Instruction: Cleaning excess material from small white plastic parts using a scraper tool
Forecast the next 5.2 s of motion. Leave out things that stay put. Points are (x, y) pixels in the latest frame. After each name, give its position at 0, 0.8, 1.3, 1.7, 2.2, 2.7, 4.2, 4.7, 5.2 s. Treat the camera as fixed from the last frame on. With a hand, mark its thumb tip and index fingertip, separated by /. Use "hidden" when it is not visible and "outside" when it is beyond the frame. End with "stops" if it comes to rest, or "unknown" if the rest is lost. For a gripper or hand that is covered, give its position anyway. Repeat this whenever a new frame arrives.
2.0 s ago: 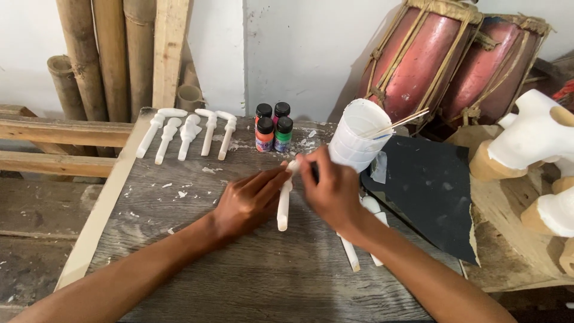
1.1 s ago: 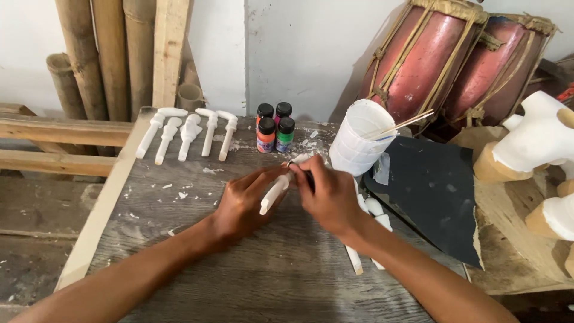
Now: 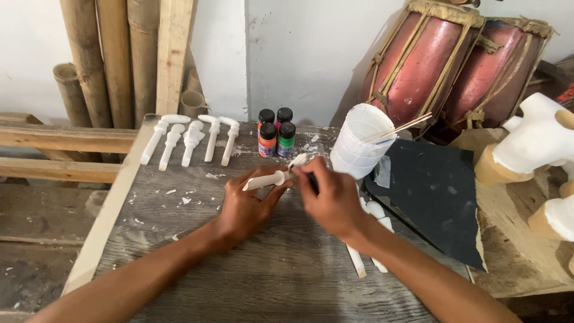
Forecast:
white hand-shaped part with stem: (275, 179) (266, 168) (268, 166) (275, 172) (277, 158) stops
small folded black sandpaper: (310, 180) (327, 169) (319, 171) (340, 156) (311, 181) (309, 177) (306, 181) (298, 188) (308, 177)
left hand: (287, 180)/(286, 174) (285, 173)/(279, 169) (284, 175)/(282, 168) (290, 181)/(289, 172) (285, 172)/(287, 156) (284, 170)/(288, 155) (288, 173)/(293, 158) stops
right hand: (296, 175)/(302, 175) (311, 159)/(319, 162) (302, 162)/(313, 165) (325, 142)/(336, 148) (293, 175)/(302, 175) (294, 171)/(307, 180) (290, 177)/(300, 185) (284, 186)/(294, 188) (295, 170)/(305, 182)

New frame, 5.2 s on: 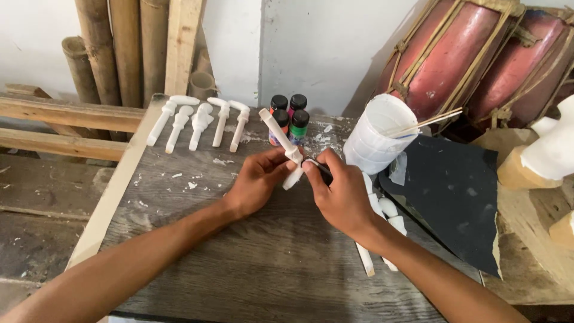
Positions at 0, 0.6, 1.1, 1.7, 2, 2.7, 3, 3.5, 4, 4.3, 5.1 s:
small folded black sandpaper: (321, 171) (319, 174) (323, 169) (315, 179) (322, 172) (323, 173) (318, 178) (315, 180) (316, 179) (319, 175) (312, 185)
right hand: (308, 162)/(318, 176) (303, 170)/(314, 176) (310, 162)/(319, 173) (299, 172)/(310, 179) (307, 162)/(317, 174) (308, 165)/(318, 176) (299, 172)/(312, 178) (301, 173)/(312, 183) (302, 170)/(311, 182) (304, 167)/(315, 179) (297, 178)/(310, 187)

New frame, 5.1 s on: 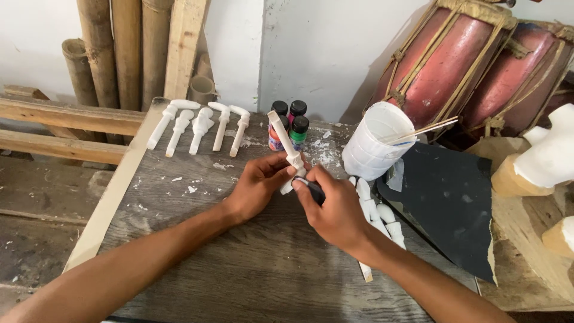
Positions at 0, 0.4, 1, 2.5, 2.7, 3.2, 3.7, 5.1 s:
small folded black sandpaper: (313, 189) (324, 179) (321, 179) (311, 162) (310, 169) (304, 176) (303, 174) (304, 165)
right hand: (298, 183)/(310, 192) (305, 173)/(317, 180) (303, 175)/(315, 181) (317, 162)/(309, 159) (315, 168)/(305, 165) (310, 171)/(304, 176) (307, 172)/(303, 177) (300, 177)/(298, 180)

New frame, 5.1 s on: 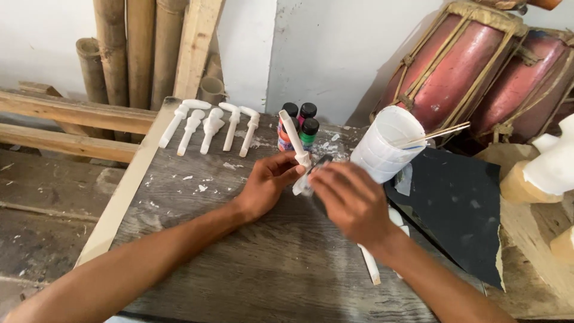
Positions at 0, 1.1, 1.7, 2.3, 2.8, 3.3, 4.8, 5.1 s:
small folded black sandpaper: (318, 169) (330, 166) (318, 182) (320, 183) (319, 185) (322, 185) (352, 172) (358, 158)
left hand: (305, 168)/(312, 160) (305, 167)/(311, 159) (310, 171)/(317, 158) (309, 174)/(317, 157) (309, 174)/(316, 158) (310, 174)/(318, 162) (304, 166)/(310, 154) (313, 176)/(314, 154)
right hand: (314, 180)/(311, 183) (335, 166)/(332, 164) (320, 175)/(325, 181) (320, 178)/(324, 184) (317, 183)/(326, 184) (320, 181)/(326, 180) (352, 163)/(341, 144) (361, 160)/(363, 126)

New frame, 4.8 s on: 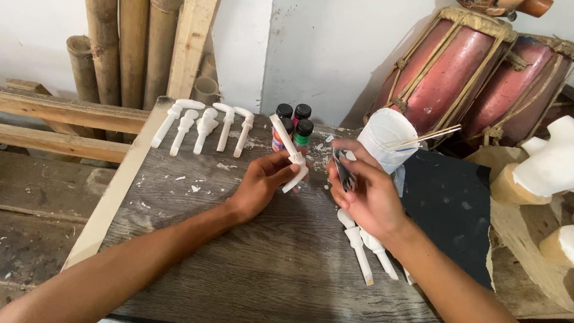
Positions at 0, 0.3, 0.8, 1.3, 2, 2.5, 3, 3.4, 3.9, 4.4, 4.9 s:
white hand-shaped part with stem: (292, 153) (291, 157) (296, 160) (300, 163) (301, 169) stops
small folded black sandpaper: (344, 171) (351, 157) (336, 181) (329, 191) (322, 188) (330, 186) (328, 185) (325, 192) (325, 194) (326, 193) (323, 187)
left hand: (296, 166)/(303, 154) (306, 176)/(307, 154) (310, 176)/(310, 158) (313, 177)/(314, 166) (313, 182)/(313, 175) (310, 180)/(311, 176) (309, 176)/(310, 173) (310, 176)/(308, 176) (311, 175)/(311, 175) (309, 177)/(309, 178) (309, 179)/(310, 180)
right hand: (345, 163)/(333, 144) (353, 159)/(355, 126) (336, 190)/(336, 170) (317, 199)/(330, 175) (324, 191)/(317, 182) (328, 188)/(318, 184) (324, 187)/(318, 185) (319, 192)/(316, 189) (315, 198)/(313, 194) (315, 194)/(314, 190) (332, 191)/(321, 183)

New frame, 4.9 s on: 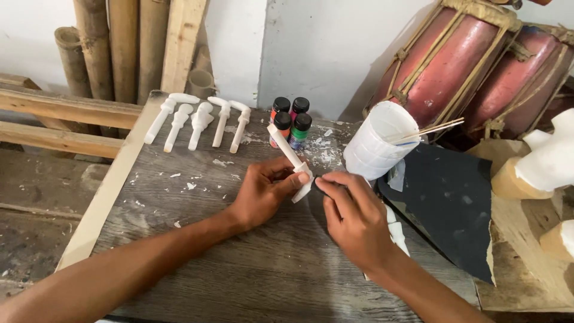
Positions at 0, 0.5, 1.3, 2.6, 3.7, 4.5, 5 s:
small folded black sandpaper: (322, 185) (323, 186) (319, 185) (319, 186) (331, 190) (315, 206) (318, 194)
right hand: (331, 188)/(320, 180) (325, 183)/(321, 177) (324, 182)/(317, 182) (323, 187)/(315, 185) (330, 190)/(318, 184) (306, 209)/(299, 211) (317, 196)/(310, 197)

